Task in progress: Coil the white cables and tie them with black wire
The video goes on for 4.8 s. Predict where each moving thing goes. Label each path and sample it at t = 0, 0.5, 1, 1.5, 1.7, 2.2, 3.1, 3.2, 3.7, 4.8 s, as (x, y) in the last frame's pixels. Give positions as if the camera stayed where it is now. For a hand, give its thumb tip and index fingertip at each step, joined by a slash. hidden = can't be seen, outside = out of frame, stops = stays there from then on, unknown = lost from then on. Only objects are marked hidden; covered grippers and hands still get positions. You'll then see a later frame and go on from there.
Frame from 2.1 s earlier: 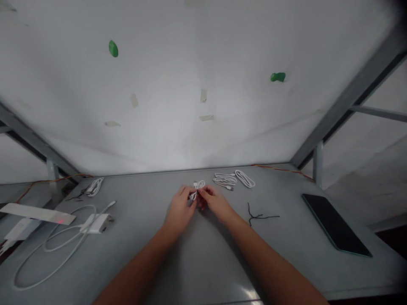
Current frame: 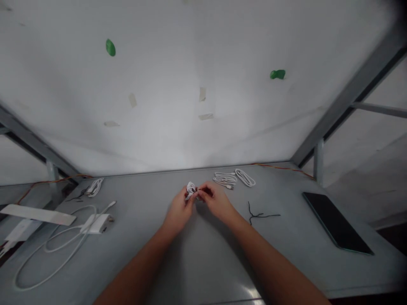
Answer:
white cable: (191, 191) (188, 190) (179, 191) (184, 191) (184, 189) (194, 192) (189, 182) (190, 183) (190, 186) (189, 191)
short black wire tie: (195, 191) (197, 196) (260, 209) (268, 208) stops
left hand: (196, 193)/(198, 192) (193, 187)/(193, 190) (178, 187)/(182, 187) (184, 189)/(188, 187) (183, 188)/(187, 186) (195, 190)/(198, 185) (123, 180)/(119, 179) (129, 178)/(126, 178) (191, 195)/(192, 193) (146, 184)/(147, 190)
right hand: (198, 191)/(197, 194) (201, 197)/(200, 200) (268, 209)/(275, 212) (201, 198)/(196, 190) (212, 191)/(211, 181) (194, 196)/(193, 193) (276, 162)/(277, 169) (267, 162)/(267, 168) (200, 195)/(195, 194) (224, 185)/(229, 189)

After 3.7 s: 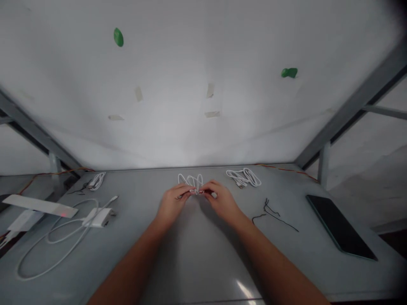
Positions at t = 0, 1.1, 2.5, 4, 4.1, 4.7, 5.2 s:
white cable: (193, 184) (191, 189) (203, 192) (192, 186) (192, 186) (199, 189) (196, 190)
short black wire tie: (271, 208) (271, 208) (271, 208) (284, 175) (272, 176) (194, 186) (190, 187)
left hand: (194, 193)/(195, 190) (148, 180)/(149, 186) (195, 185)/(198, 183) (186, 180)/(191, 186) (186, 180)/(191, 185) (194, 184)/(197, 189) (189, 188)/(193, 191)
right hand: (203, 193)/(198, 192) (227, 184)/(232, 188) (206, 182)/(207, 188) (288, 186)/(288, 191) unknown

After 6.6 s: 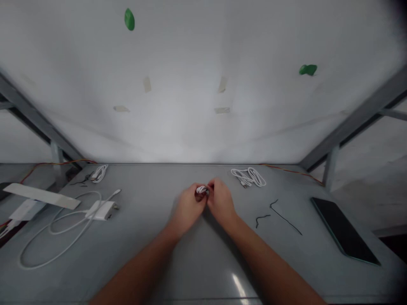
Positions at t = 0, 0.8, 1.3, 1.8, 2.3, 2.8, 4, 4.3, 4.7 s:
left hand: (205, 194)/(207, 190) (205, 190)/(199, 177) (208, 195)/(206, 189) (201, 194)/(207, 197) (204, 189)/(197, 179) (182, 185)/(183, 176) (184, 186)/(182, 176) (188, 189)/(186, 178) (188, 189)/(186, 178)
right hand: (210, 187)/(208, 189) (208, 188)/(210, 189) (209, 189)/(211, 190) (206, 192)/(209, 194) (203, 188)/(205, 185) (210, 186)/(208, 177) stops

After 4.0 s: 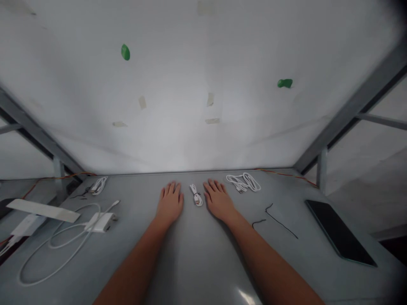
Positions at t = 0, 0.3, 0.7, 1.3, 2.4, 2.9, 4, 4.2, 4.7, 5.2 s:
white cable: (196, 196) (196, 196) (196, 196) (196, 196) (130, 192) stops
white cable: (237, 182) (237, 182) (237, 182) (237, 182) (198, 194) (197, 195) (195, 196) (202, 190) (189, 187) (185, 187)
left hand: (181, 194)/(180, 185) (185, 197)/(183, 186) (185, 197)/(183, 186) (185, 197)/(183, 186) (148, 194)/(148, 192) (194, 195)/(193, 194) (134, 175)/(136, 174) (177, 183)/(178, 183) (196, 197)/(197, 194) (198, 198)/(199, 196)
right hand: (206, 193)/(204, 184) (205, 195)/(204, 184) (205, 195)/(204, 184) (205, 195)/(204, 185) (213, 196)/(206, 188) (201, 198)/(202, 197) (263, 170)/(263, 172) (224, 180)/(222, 179) (202, 197)/(201, 198) (201, 198)/(200, 198)

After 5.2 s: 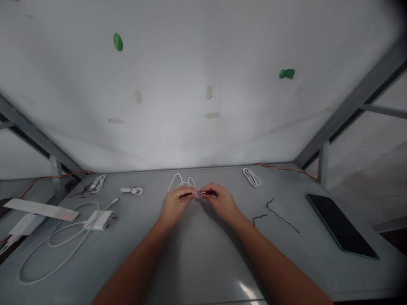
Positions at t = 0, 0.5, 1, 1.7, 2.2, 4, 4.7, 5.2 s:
white cable: (185, 183) (197, 198) (203, 202) (200, 195) (201, 189) (190, 184) (204, 192) (200, 189)
short black wire tie: (259, 217) (259, 217) (259, 217) (259, 217) (259, 217) (252, 220) (202, 185) (195, 187)
left hand: (198, 194)/(199, 192) (161, 180)/(161, 184) (201, 193)/(203, 196) (197, 185)/(198, 187) (194, 184)/(196, 189) (189, 186)/(191, 189) (201, 192)/(204, 190) (200, 192)/(201, 196)
right hand: (201, 194)/(200, 194) (229, 177)/(232, 179) (198, 200)/(199, 196) (204, 182)/(203, 188) (210, 179)/(207, 185) (248, 207)/(255, 208) (202, 194)/(200, 196) (202, 193)/(200, 196)

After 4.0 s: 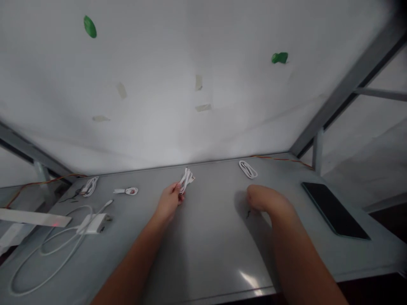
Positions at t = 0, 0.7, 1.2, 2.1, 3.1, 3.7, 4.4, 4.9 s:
white cable: (186, 180) (200, 188) (196, 185) (194, 188) (189, 187) (189, 191) (197, 188) (192, 187)
short black wire tie: (249, 212) (197, 181) (190, 184) (184, 188) hidden hidden hidden (191, 187)
left hand: (184, 182)/(187, 185) (197, 187)/(200, 186) (195, 188)/(197, 192) (188, 188)/(192, 195) (187, 193)/(193, 196) (187, 194)/(193, 189) (190, 183)/(195, 188) (195, 186)/(195, 188)
right hand: (245, 199)/(252, 200) (198, 190)/(197, 191) (198, 189)/(196, 192) (194, 194)/(190, 195) (196, 194)/(189, 197) (197, 192)/(190, 194) (202, 182)/(197, 187) (198, 184)/(194, 188)

